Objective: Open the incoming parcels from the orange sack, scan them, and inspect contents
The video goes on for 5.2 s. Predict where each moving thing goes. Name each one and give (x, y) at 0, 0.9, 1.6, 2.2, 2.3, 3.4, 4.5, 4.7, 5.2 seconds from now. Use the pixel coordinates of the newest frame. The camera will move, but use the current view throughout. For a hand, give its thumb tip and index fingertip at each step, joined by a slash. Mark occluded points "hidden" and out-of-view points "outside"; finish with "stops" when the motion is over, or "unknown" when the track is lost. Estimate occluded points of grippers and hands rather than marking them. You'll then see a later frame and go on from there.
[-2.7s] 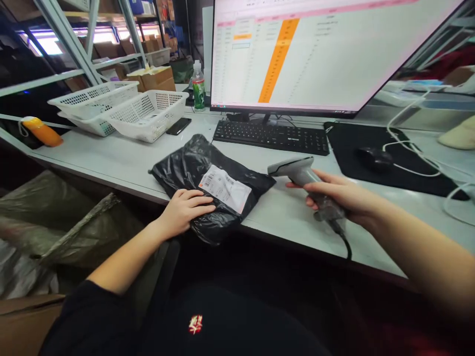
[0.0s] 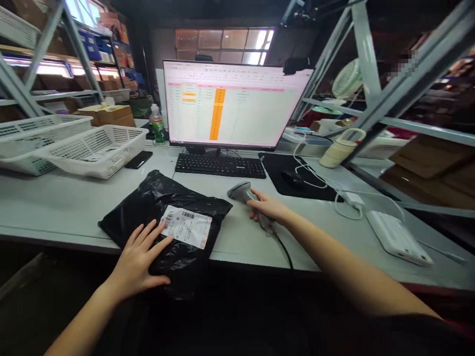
black plastic mailer bag: (169, 227) (169, 225) (178, 221) (172, 220) (174, 221) (184, 227) (184, 232) (184, 232) (172, 222)
slim black utility knife: (284, 204) (284, 204) (277, 205) (195, 202) (201, 197) (181, 188) (176, 190) (167, 188) (197, 188)
left hand: (170, 274)/(172, 235) (165, 256)/(171, 242) (166, 259)/(168, 228) (143, 188)/(147, 185) (140, 190)/(146, 185) (153, 194)/(154, 198) (150, 191)/(149, 202) (152, 186)/(147, 203) (138, 197)/(124, 209)
right hand: (245, 200)/(242, 191) (248, 174)/(242, 171) (276, 207)/(272, 199) (192, 205)/(192, 197) (194, 202)/(198, 204) (172, 190)/(175, 195) (176, 191)/(175, 191) (175, 193)/(173, 198) (220, 174)/(224, 174)

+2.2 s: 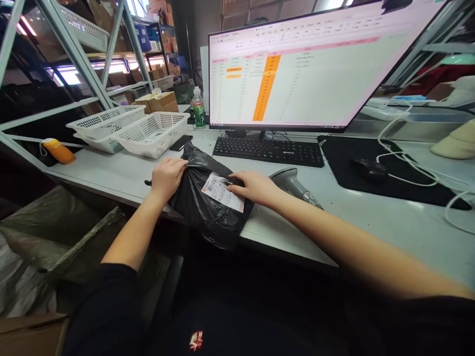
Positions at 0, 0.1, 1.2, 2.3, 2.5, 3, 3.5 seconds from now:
black plastic mailer bag: (208, 198) (210, 198) (218, 205) (218, 209) (218, 208) (208, 199) (211, 211)
slim black utility knife: (232, 180) (238, 176) (220, 166) (215, 169) (207, 165) (233, 168) (260, 172)
left hand: (185, 166)/(188, 164) (183, 167)/(187, 163) (193, 173)/(194, 176) (190, 170)/(189, 179) (193, 165)/(187, 179) (181, 173)/(170, 182) (183, 176)/(172, 184)
right hand: (228, 187)/(229, 179) (230, 184)/(234, 186) (210, 170)/(212, 175) (214, 171)/(213, 171) (213, 172)/(210, 177) (262, 159)/(266, 159) (185, 192)/(190, 188)

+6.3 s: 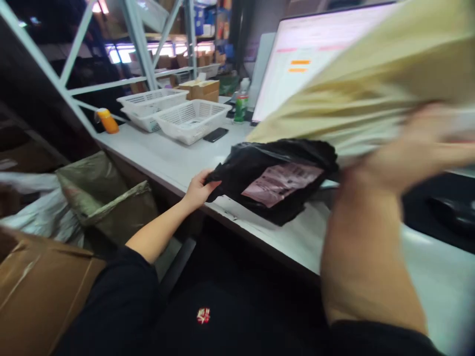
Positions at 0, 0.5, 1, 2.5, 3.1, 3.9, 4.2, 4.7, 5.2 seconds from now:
black plastic mailer bag: (271, 178) (127, 155) hidden hidden hidden hidden hidden hidden hidden
gray barcode scanner: (347, 207) (347, 207) (347, 207) (347, 207) (356, 223) (363, 244) (357, 238) (307, 215) (325, 221)
yellow garment in translucent bag: hidden hidden (298, 120) (236, 186) (233, 189) (237, 176) (239, 159) hidden hidden
left hand: (224, 178)/(219, 173) (107, 177)/(106, 177) (143, 156)/(141, 157) (209, 151)/(208, 152) (203, 168)/(188, 148) (227, 191)/(225, 196) (222, 149)/(214, 155) unknown

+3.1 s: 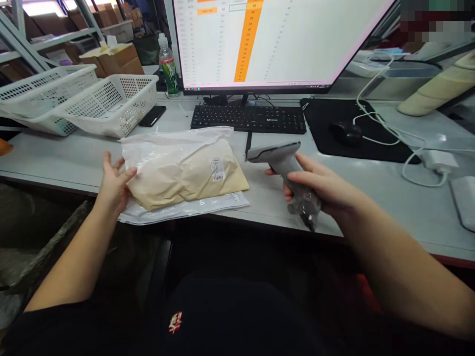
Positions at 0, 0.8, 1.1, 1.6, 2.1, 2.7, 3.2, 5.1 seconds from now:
gray barcode scanner: (288, 172) (292, 193) (288, 189) (248, 181) (263, 182) (264, 179) (271, 185) (271, 185)
yellow garment in translucent bag: (184, 175) (179, 163) (173, 144) hidden hidden (177, 166) (121, 122) (148, 138)
left hand: (138, 168)/(111, 148) (175, 183)/(176, 188) (148, 137)/(141, 148) unknown
right hand: (281, 174)/(270, 155) (287, 204)/(272, 176) (279, 204)/(265, 183) (248, 197)/(241, 170) (263, 200)/(256, 166) (265, 185)/(256, 164) (316, 132)/(322, 120) (283, 97)/(302, 64)

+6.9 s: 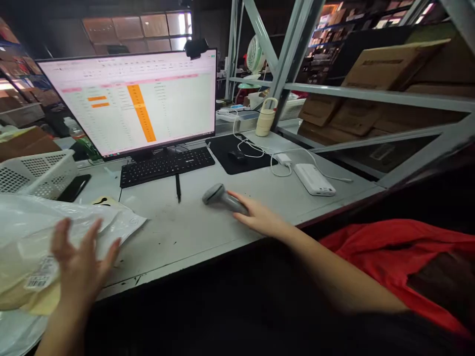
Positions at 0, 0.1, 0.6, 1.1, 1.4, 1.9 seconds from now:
gray barcode scanner: (226, 200) (235, 199) (242, 199) stops
left hand: (119, 240)/(98, 219) (134, 237)/(130, 216) (149, 224)/(153, 205) (157, 216)/(160, 205) (159, 218)/(163, 207) (158, 219)/(162, 208)
right hand: (232, 216)/(222, 193) (240, 210)/(232, 191) (226, 155)/(230, 150) (230, 155)/(232, 152) stops

